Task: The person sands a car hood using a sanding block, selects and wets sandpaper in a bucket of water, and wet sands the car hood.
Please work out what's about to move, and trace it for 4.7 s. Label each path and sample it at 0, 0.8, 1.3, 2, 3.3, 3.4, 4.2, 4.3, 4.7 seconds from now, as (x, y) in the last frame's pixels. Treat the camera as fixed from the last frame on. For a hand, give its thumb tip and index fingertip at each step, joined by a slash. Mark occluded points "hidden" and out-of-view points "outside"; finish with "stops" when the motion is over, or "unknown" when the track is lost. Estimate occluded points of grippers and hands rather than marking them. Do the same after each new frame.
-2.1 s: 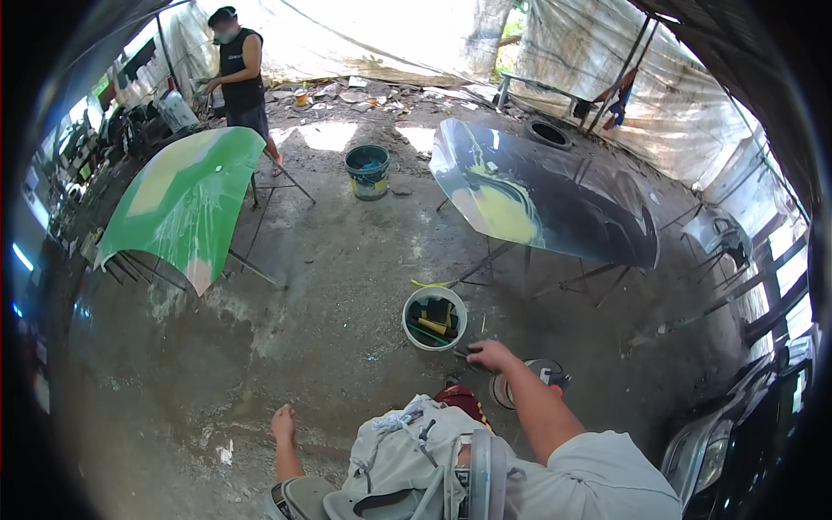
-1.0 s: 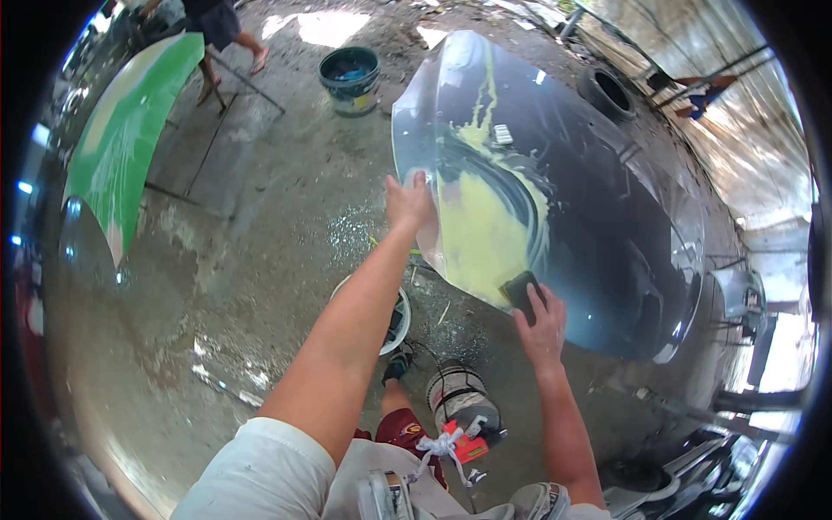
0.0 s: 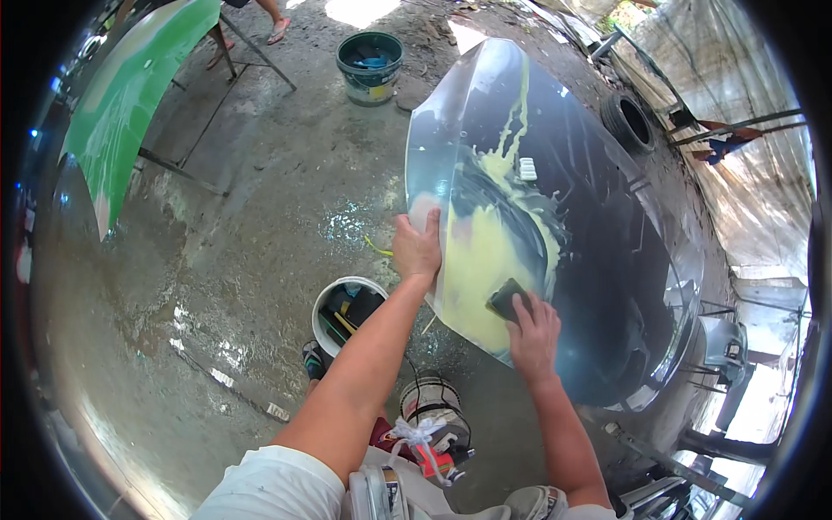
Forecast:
folded black sandpaper with yellow backing: (508, 300) (502, 199) (506, 193) (503, 187) (328, 320) (328, 316) (349, 272) stops
long green and black sanding block: (350, 340) (350, 340) (350, 340) (350, 340) (350, 340) (350, 340) (342, 317) (341, 319) (326, 332)
left hand: (437, 210)/(409, 222) (443, 209)/(415, 220) (443, 209)/(416, 220) (439, 205)/(411, 215) (322, 312)/(331, 318) (325, 306)/(334, 311) (345, 248)/(357, 254) (348, 249)/(360, 253) (350, 261)/(354, 261)
right hand: (511, 314)/(516, 285) (506, 218)/(513, 192) (512, 215)/(516, 188) (508, 209)/(515, 181) (306, 336)/(334, 322) (307, 332)/(335, 318) (354, 323)/(359, 299) (359, 322)/(366, 302) (341, 337)/(346, 331)

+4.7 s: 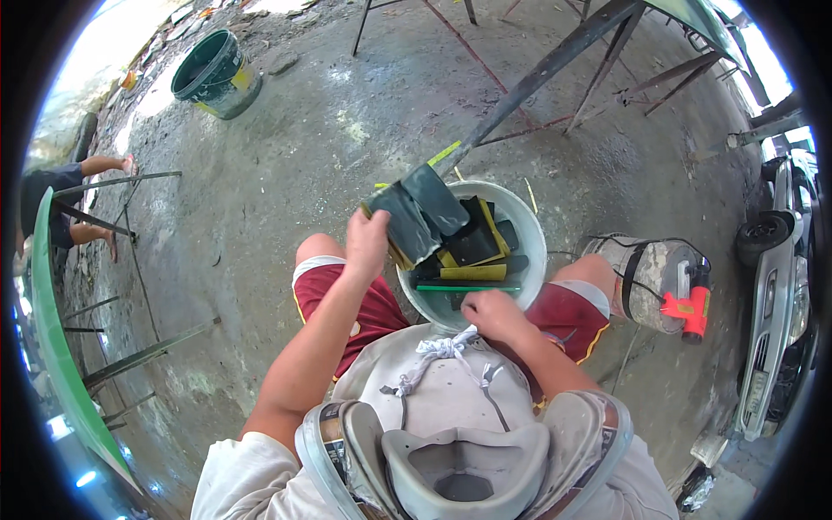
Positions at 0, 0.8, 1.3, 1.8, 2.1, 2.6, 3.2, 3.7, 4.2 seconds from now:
folded black sandpaper with yellow backing: (404, 224) (426, 248) (461, 221) (436, 250) (406, 254) (416, 229) (445, 249) (446, 238) (447, 223)
small brown sanding block: (458, 302) (496, 238) (488, 248) (457, 295) (436, 294) (536, 220) (482, 231) hidden hidden
yellow-backed sandpaper sheet: (476, 234) (476, 234) (476, 234) (476, 234) (466, 253) (504, 251) (476, 259) (474, 262) (512, 257)
left hand: (383, 211)/(387, 209) (411, 221)/(408, 212) (447, 208)/(446, 203) (419, 240)/(419, 231) (383, 243)/(387, 247) (379, 211)/(390, 222) (445, 217)/(438, 217) (435, 235)/(432, 232) (439, 219)/(443, 201)
right hand: (471, 312)/(468, 299) (497, 252)/(497, 246) (488, 256)/(493, 239) (463, 305)/(463, 290) (445, 305)/(441, 290) (533, 230)/(541, 224) (487, 243)/(488, 221) (482, 245)/(483, 230) (463, 274)/(455, 250)

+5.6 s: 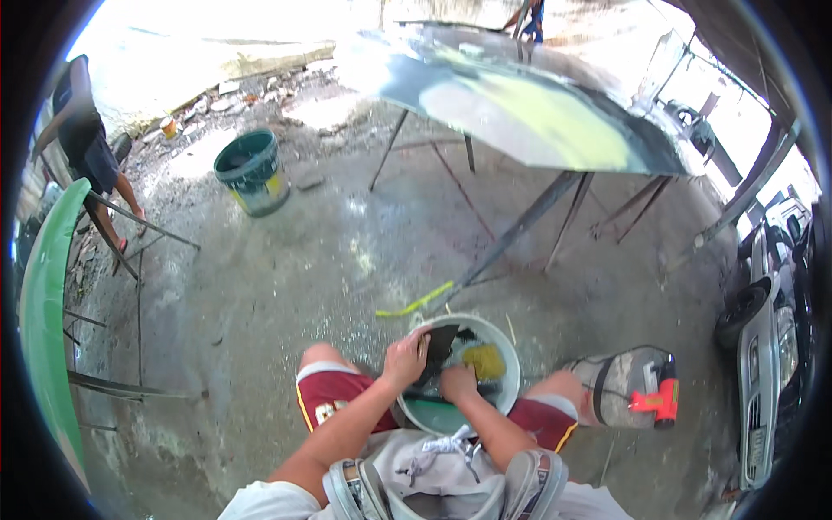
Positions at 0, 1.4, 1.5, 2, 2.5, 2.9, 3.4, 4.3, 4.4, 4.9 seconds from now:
folded black sandpaper with yellow backing: (439, 344) (419, 315) (408, 317) (399, 335) (411, 342) (436, 342) (425, 332) (425, 334) (426, 333) (438, 323)
small brown sanding block: hidden (466, 335) (450, 385) (450, 385) (463, 341) (452, 328) (484, 317) (441, 327) (443, 328) hidden
yellow-backed sandpaper sheet: (482, 361) (482, 361) (463, 361) (452, 382) (479, 367) stops
left hand: (427, 337)/(429, 326) (396, 297)/(410, 283) (383, 300)/(395, 284) (372, 318)/(383, 302) (385, 320)/(399, 309) (420, 322)/(435, 310) (400, 311)/(413, 309) (420, 313)/(411, 316) (417, 312)/(407, 317) (418, 312)/(431, 312)
right hand: (445, 380)/(447, 378) (471, 342)/(460, 330) (466, 354)/(460, 338) (461, 393)/(457, 375) (473, 353)/(467, 338) (446, 339)/(457, 302) (496, 312)/(476, 295) (426, 347)/(440, 317) (425, 349)/(440, 319) (435, 346)/(445, 318)

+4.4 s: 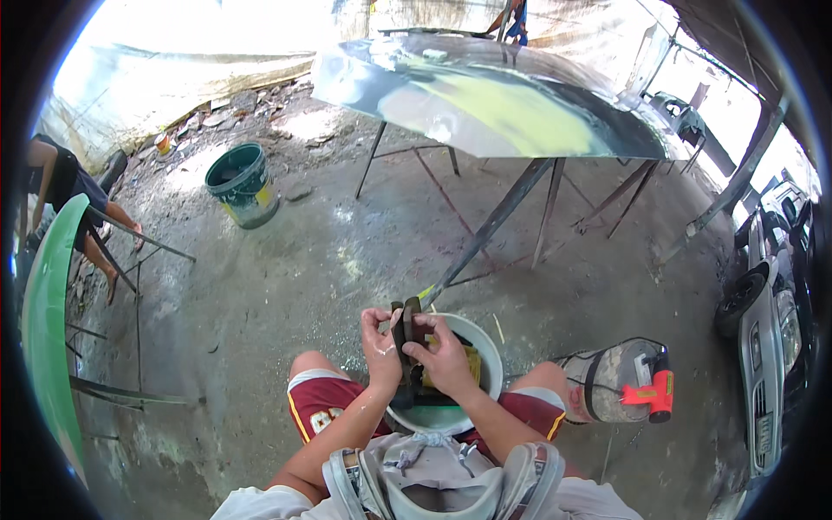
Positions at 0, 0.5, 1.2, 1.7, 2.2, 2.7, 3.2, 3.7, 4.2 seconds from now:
folded black sandpaper with yellow backing: (404, 333) (417, 324) (426, 364) (441, 367) (506, 327) (492, 108) (418, 74) (426, 94) (443, 96)
left hand: (394, 313)/(386, 318) (396, 313)/(411, 313) (395, 348)/(401, 346) (546, 130)/(535, 109) (497, 134)/(503, 105) (420, 62)/(424, 63) (430, 57)/(433, 62) (428, 57)/(433, 58) (421, 59)/(427, 59)
right hand: (402, 348)/(417, 319) (413, 345)/(423, 319) (418, 348)/(428, 346) (432, 346)/(440, 343) (497, 326)/(498, 319) (485, 126)/(489, 107) (429, 92)/(432, 78) (443, 122)/(436, 103) (451, 122)/(446, 106)

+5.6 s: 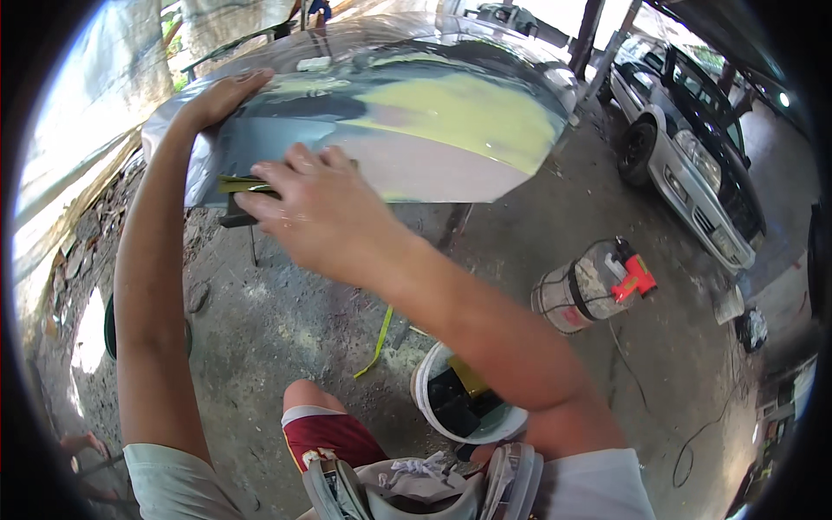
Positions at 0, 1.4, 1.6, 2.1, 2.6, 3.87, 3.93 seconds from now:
folded black sandpaper with yellow backing: (247, 200) (506, 180) (356, 141) (343, 113) (331, 127) (363, 175) (304, 174)
left hand: (268, 74)/(263, 75) (278, 69)/(268, 75) (283, 68)/(276, 77) (289, 68)/(278, 75) (289, 69)/(278, 78) (279, 69)/(266, 74) (266, 73)/(257, 77)
right hand: (295, 223)/(278, 197) (500, 203)/(475, 174) (392, 169)/(362, 142) (382, 148)/(356, 119) (372, 167)/(338, 137) (405, 218)/(389, 183) (318, 213)/(304, 178)

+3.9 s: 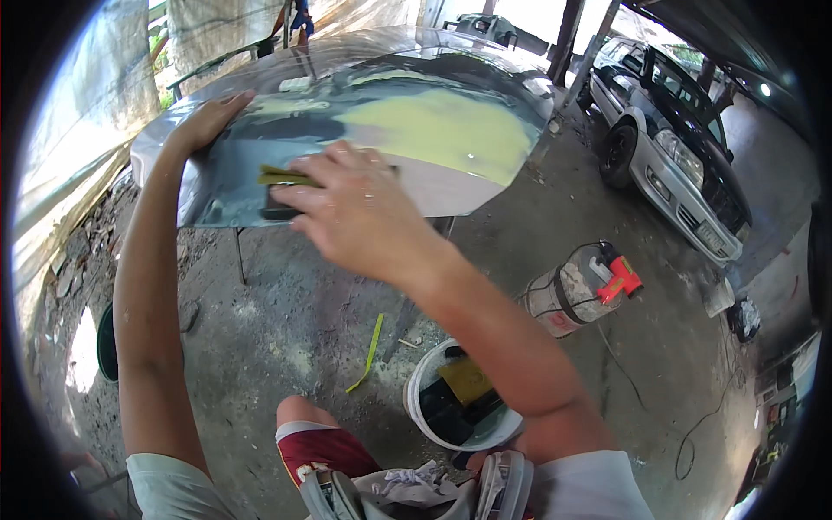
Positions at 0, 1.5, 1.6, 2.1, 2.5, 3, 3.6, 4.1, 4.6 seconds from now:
folded black sandpaper with yellow backing: (289, 192) (486, 185) (353, 199) (348, 211) (305, 173) (329, 190) (287, 147) (308, 177) (306, 168)
left hand: (250, 91)/(241, 95) (252, 93)/(244, 97) (255, 91)/(246, 92) (251, 89)/(241, 97) (274, 82)/(259, 99) (268, 87)/(255, 98) (280, 76)/(264, 96) (266, 78)/(251, 94) (266, 74)/(247, 94)
right hand: (303, 230)/(288, 196) (476, 215)/(462, 187) (374, 232)/(352, 205) (382, 235)/(352, 205) (348, 193)/(319, 171) (357, 216)/(332, 194) (307, 167)/(292, 146) (304, 200)/(301, 169) (318, 199)/(312, 167)

